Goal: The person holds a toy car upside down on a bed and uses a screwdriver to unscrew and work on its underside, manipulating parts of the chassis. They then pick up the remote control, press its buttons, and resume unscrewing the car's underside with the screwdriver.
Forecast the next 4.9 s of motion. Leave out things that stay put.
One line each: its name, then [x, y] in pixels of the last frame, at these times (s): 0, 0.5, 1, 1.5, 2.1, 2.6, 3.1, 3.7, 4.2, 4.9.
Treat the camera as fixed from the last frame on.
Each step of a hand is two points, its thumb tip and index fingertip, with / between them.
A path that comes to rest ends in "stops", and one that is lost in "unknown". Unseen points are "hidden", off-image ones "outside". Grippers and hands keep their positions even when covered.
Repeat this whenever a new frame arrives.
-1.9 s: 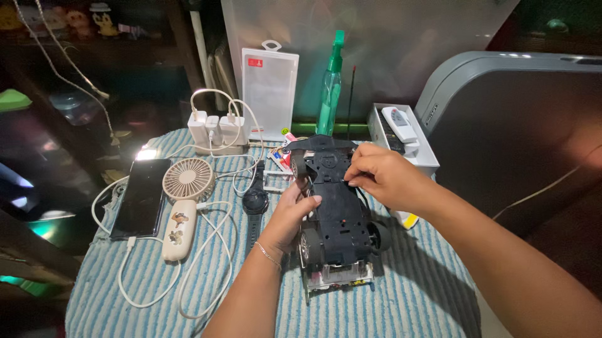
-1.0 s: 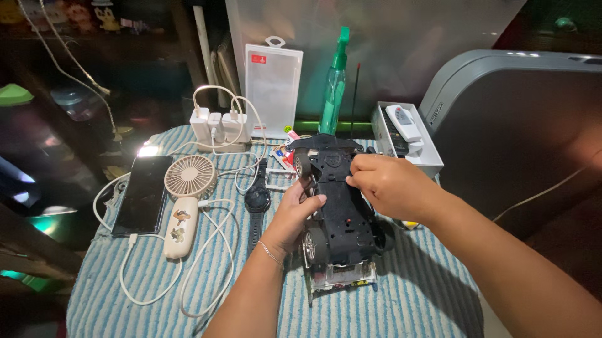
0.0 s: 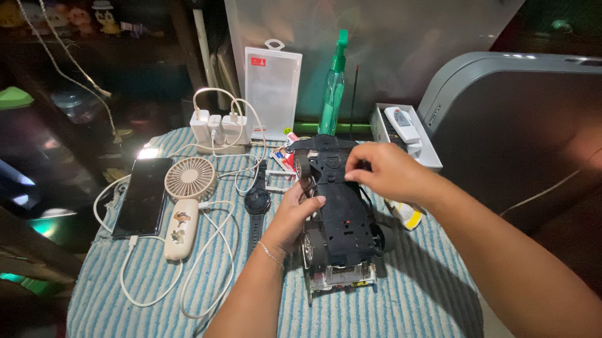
black-handled screwdriver: [394, 208] [384, 169] [398, 153] [388, 158] [387, 158] [384, 156] [383, 157] [383, 159] [371, 158] [366, 158]
right hand: [349, 179]/[352, 173] [397, 151]/[393, 134] [427, 145]/[419, 133] [407, 154]/[399, 145] [404, 154]/[395, 147] [399, 152]/[393, 144] [399, 154]/[391, 146] [395, 157]/[390, 147] [387, 154]/[378, 156] [361, 149]/[372, 141]

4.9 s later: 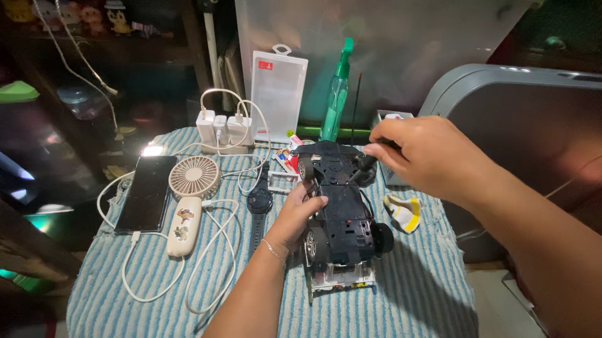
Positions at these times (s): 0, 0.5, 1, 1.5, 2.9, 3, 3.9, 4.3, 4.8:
black-handled screwdriver: [369, 159] [376, 154] [380, 154] [381, 154] [380, 154] [380, 154] [380, 152] [377, 155] [392, 184]
right hand: [365, 150]/[376, 143] [372, 144]/[377, 126] [392, 147]/[391, 131] [403, 151]/[396, 130] [395, 149]/[388, 134] [400, 150]/[384, 138] [398, 147]/[387, 128] [393, 149]/[386, 133] [413, 153]/[387, 148]

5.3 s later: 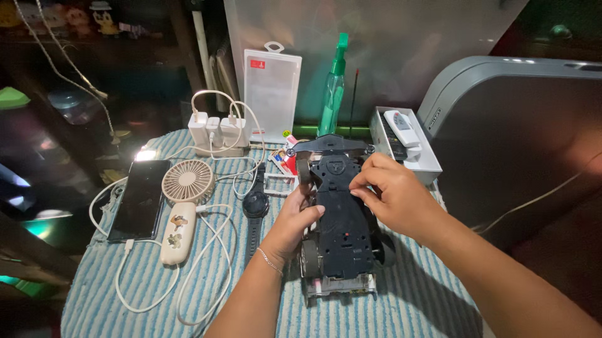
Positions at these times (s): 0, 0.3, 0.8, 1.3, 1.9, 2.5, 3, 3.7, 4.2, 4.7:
black-handled screwdriver: [405, 217] [413, 232] hidden hidden hidden hidden hidden [393, 154] [375, 155] [375, 156]
right hand: [355, 195]/[355, 189] [357, 192]/[359, 187] [356, 191]/[359, 188] [352, 188]/[354, 184] [352, 189]/[355, 186] [370, 201]/[352, 188] [372, 209]/[350, 192] [407, 136]/[406, 117] [387, 139]/[383, 127] [384, 143]/[380, 127]

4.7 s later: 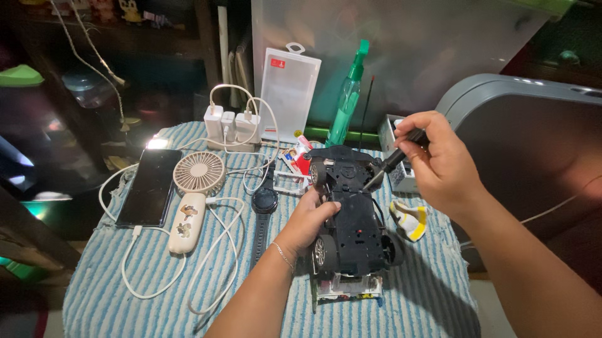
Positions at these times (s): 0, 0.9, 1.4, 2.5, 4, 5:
black-handled screwdriver: [395, 159] hidden hidden [415, 198] [394, 178] [394, 177]
right hand: [404, 147]/[403, 131] [363, 190]/[367, 187] [362, 192]/[367, 189] [404, 202]/[402, 190] [406, 182]/[401, 170] [406, 182]/[402, 168]

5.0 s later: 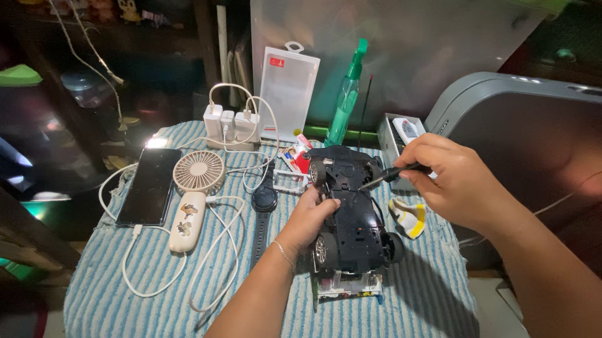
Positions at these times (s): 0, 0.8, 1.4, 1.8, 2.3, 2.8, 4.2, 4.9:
right hand: [405, 178]/[401, 165] [402, 178]/[400, 166] [404, 180]/[397, 173] [397, 184]/[393, 180] [400, 171]/[383, 158] [388, 178]/[382, 172] [365, 196]/[366, 190] [372, 203]/[363, 194]

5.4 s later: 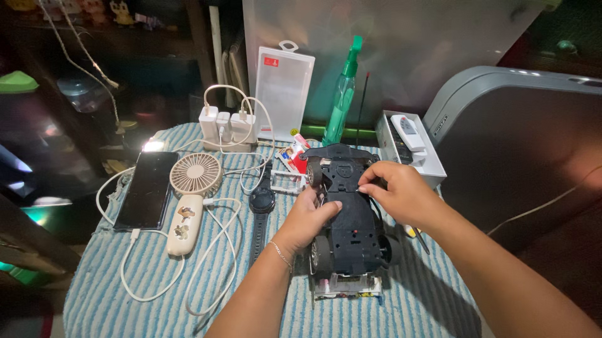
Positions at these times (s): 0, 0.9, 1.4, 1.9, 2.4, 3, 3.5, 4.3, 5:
black-handled screwdriver: [415, 231] [415, 231] [390, 168] [386, 167] [383, 167] [375, 164] [369, 160] [379, 159] [380, 158]
right hand: [361, 191]/[364, 185] [361, 180]/[364, 182] [403, 159]/[398, 148] [398, 157]/[392, 149] [394, 158]/[389, 148] [385, 158]/[371, 152] [367, 143]/[361, 128] [393, 152]/[384, 127] [391, 155]/[391, 131]

